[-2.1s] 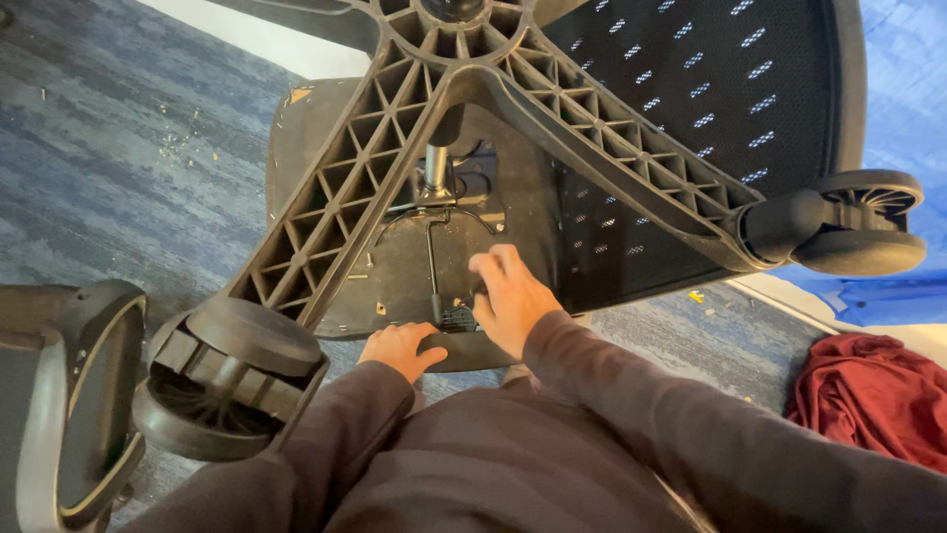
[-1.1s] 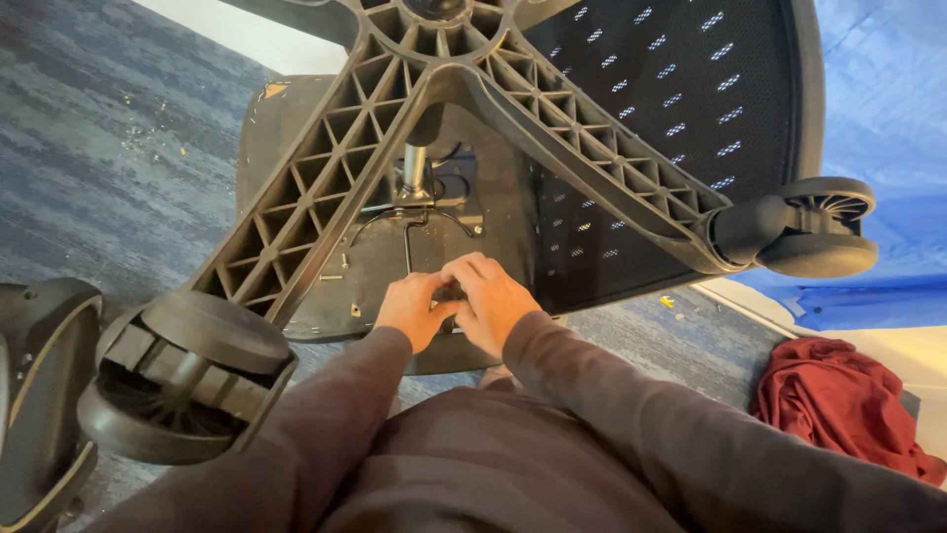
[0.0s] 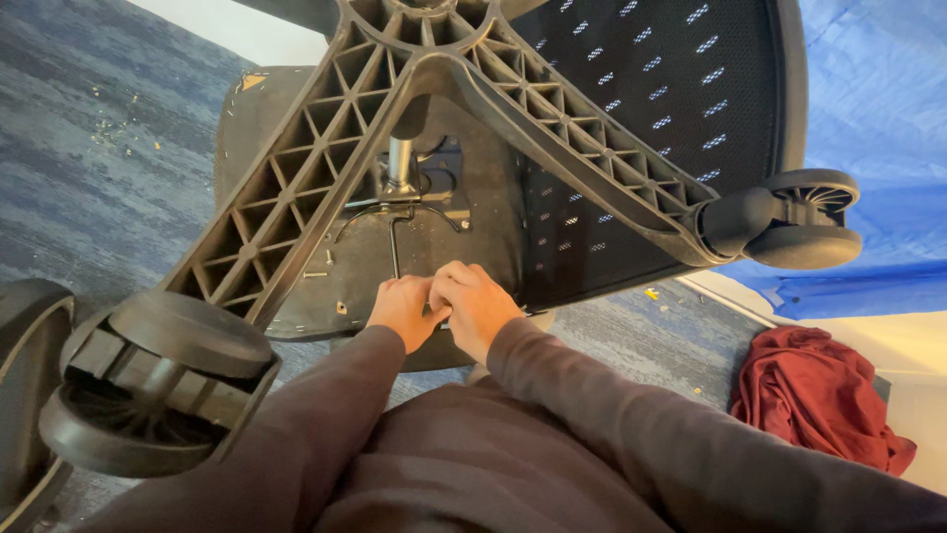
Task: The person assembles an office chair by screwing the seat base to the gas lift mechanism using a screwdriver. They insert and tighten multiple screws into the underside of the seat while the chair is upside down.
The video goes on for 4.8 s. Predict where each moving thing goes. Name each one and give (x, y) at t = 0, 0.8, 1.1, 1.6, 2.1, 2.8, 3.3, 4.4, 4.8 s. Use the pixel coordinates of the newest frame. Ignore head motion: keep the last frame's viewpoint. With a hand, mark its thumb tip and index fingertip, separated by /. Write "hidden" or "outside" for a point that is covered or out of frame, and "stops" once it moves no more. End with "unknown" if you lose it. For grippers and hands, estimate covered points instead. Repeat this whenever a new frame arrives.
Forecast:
left hand: (449, 308)/(446, 295) (447, 309)/(440, 283) (436, 305)/(434, 286) (431, 308)/(425, 293) (438, 308)/(428, 298) (436, 304)/(434, 286) (432, 307)/(436, 295) (437, 309)/(437, 283) (437, 305)/(431, 295)
right hand: (445, 310)/(434, 302) (452, 300)/(442, 280) (442, 298)/(450, 266) (438, 307)/(437, 283) (437, 305)/(425, 286) (433, 311)/(434, 286) (436, 301)/(432, 277) stops

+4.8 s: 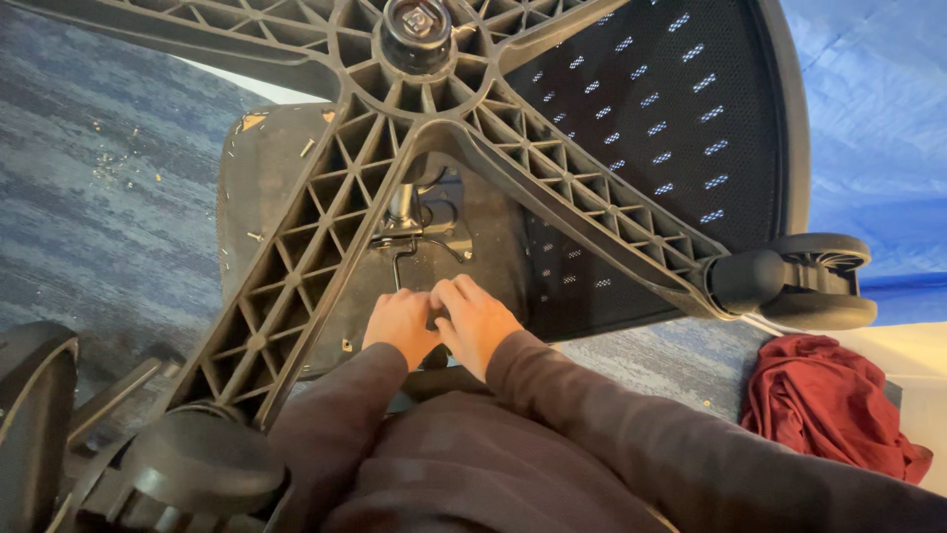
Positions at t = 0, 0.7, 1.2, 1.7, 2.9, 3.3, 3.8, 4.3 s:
red and black screwdriver: (435, 315) (428, 325) (422, 324) (427, 334) (475, 312) (456, 333) (381, 335) (390, 329)
left hand: (439, 328)/(433, 318) (439, 340)/(432, 325) (431, 336)/(429, 318) (412, 355)/(411, 336) (417, 335)/(420, 322) (431, 336)/(415, 347) (382, 352)/(376, 349) (394, 349)/(381, 339)
right hand: (440, 325)/(435, 306) (440, 344)/(427, 323) (433, 342)/(430, 321) (442, 337)/(425, 326) (478, 315)/(484, 302) (465, 313)/(461, 320) (457, 330)/(452, 316) (457, 312)/(449, 311)

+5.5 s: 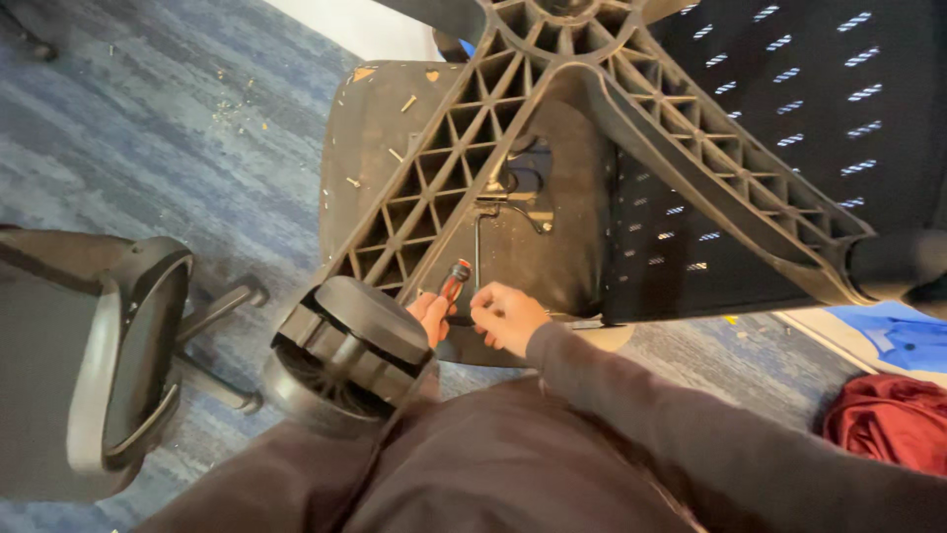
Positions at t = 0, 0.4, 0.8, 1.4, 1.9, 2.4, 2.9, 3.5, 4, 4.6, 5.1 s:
red and black screwdriver: (453, 284) (501, 309) (522, 298) (534, 291) (500, 271) (535, 284) (563, 270) (551, 255) (561, 255) (573, 254) (576, 248)
black mesh-back office chair: (528, 151) (528, 151) (528, 151) (546, 143) (537, 127) (525, 134) (526, 133) (547, 129) (558, 105) (567, 109) (567, 109)
left hand: (445, 302)/(449, 310) (491, 322)/(494, 296) (444, 350)/(459, 319) (473, 353)/(481, 331) (522, 339)/(521, 332) (449, 247)/(447, 200) (452, 253)/(468, 221) (456, 223)/(489, 222) (513, 224)/(532, 245) (510, 271)/(516, 235) (513, 264)/(527, 229)
right hand: (475, 314)/(476, 308) (510, 294)/(509, 298) (554, 286)/(559, 289) (557, 289)/(563, 290) (560, 302)/(563, 302) (558, 284)/(565, 283) (592, 262)/(592, 268) (564, 255)/(573, 252) (562, 277)/(566, 261) (571, 269)/(586, 248) (567, 260)/(581, 240)

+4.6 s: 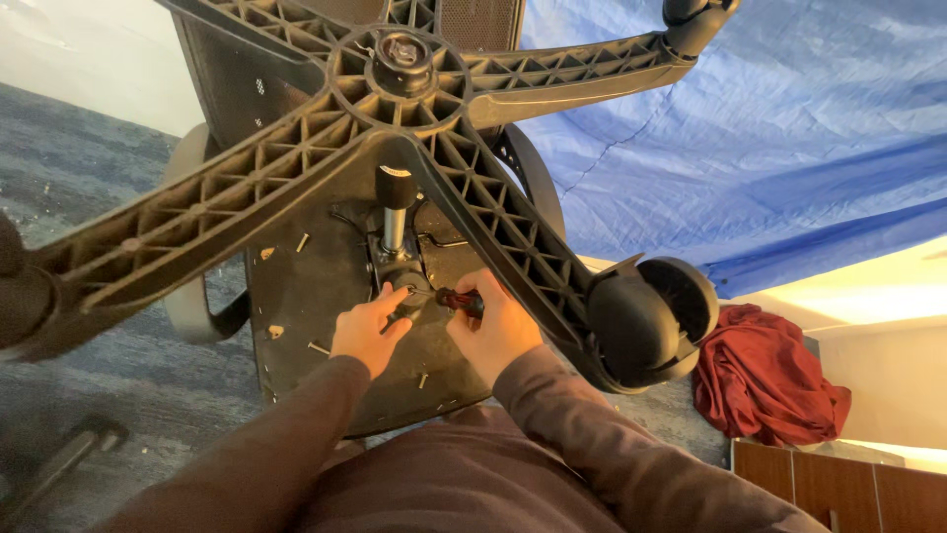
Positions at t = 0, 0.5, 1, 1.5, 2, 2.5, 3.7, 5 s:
red and black screwdriver: (453, 299) (452, 295) (438, 286) (427, 287) (428, 293) (435, 301) (426, 290) (427, 284)
left hand: (406, 324)/(403, 288) (406, 318)/(410, 282) (432, 299)/(429, 275) (417, 301)/(414, 271) (424, 318)/(421, 276) (424, 323)/(425, 283) (431, 327)/(422, 277) (425, 305)/(419, 265)
right hand: (456, 313)/(463, 290) (448, 308)/(454, 286) (438, 304)/(431, 270) (435, 304)/(419, 265) (414, 312)/(414, 272) (408, 320)/(418, 279) (409, 311)/(417, 270) (415, 308)/(413, 262)

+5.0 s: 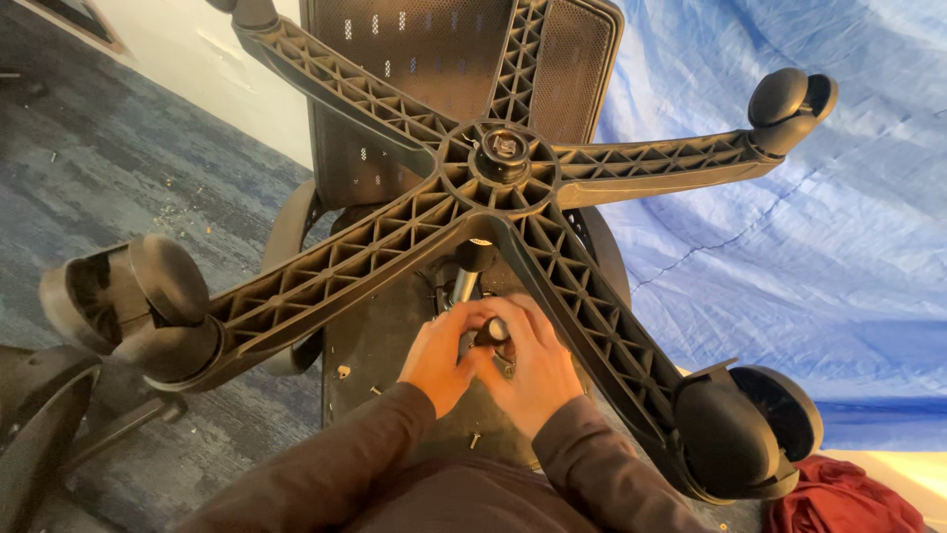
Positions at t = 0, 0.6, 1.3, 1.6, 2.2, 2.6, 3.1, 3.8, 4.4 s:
red and black screwdriver: (493, 332) (489, 341) (490, 332) (486, 332) (485, 351) (483, 343) (481, 332) stops
right hand: (478, 351)/(487, 308) (473, 351)/(488, 317) (479, 346)/(482, 311) (480, 352)/(481, 310) (469, 358)/(477, 324) (468, 355)/(478, 323) (467, 364)/(472, 320) (459, 364)/(467, 318) (460, 356)/(464, 320)

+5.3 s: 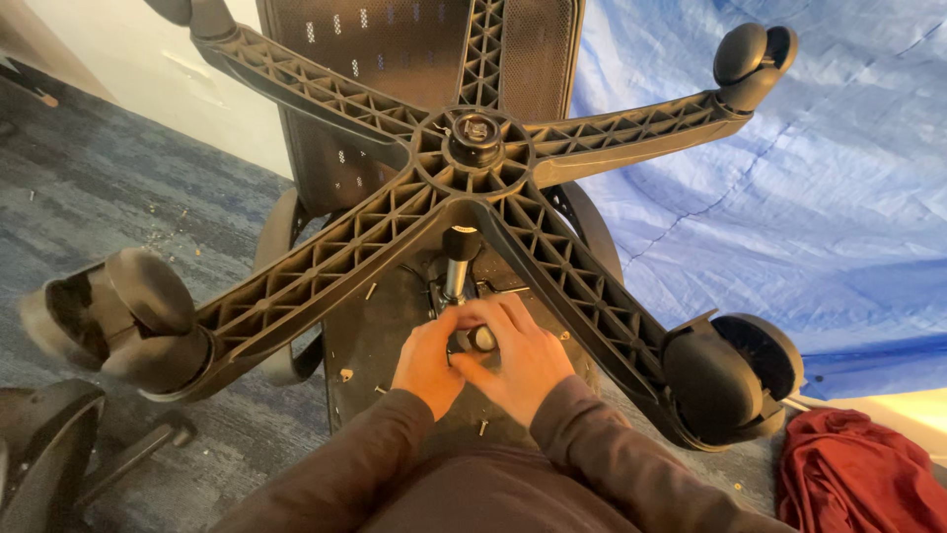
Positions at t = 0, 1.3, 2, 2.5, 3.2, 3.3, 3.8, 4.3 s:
left hand: (473, 352)/(473, 320) (474, 357)/(467, 308) (479, 350)/(463, 291) (481, 366)/(468, 308) (476, 345)/(474, 306) (473, 351)/(474, 310) (471, 362)/(482, 324) (472, 347)/(464, 305)
right hand: (460, 359)/(466, 320) (462, 353)/(468, 319) (473, 351)/(480, 311) (470, 344)/(486, 311) (473, 355)/(476, 315) (471, 342)/(481, 309) (465, 351)/(482, 320) (469, 349)/(486, 307)

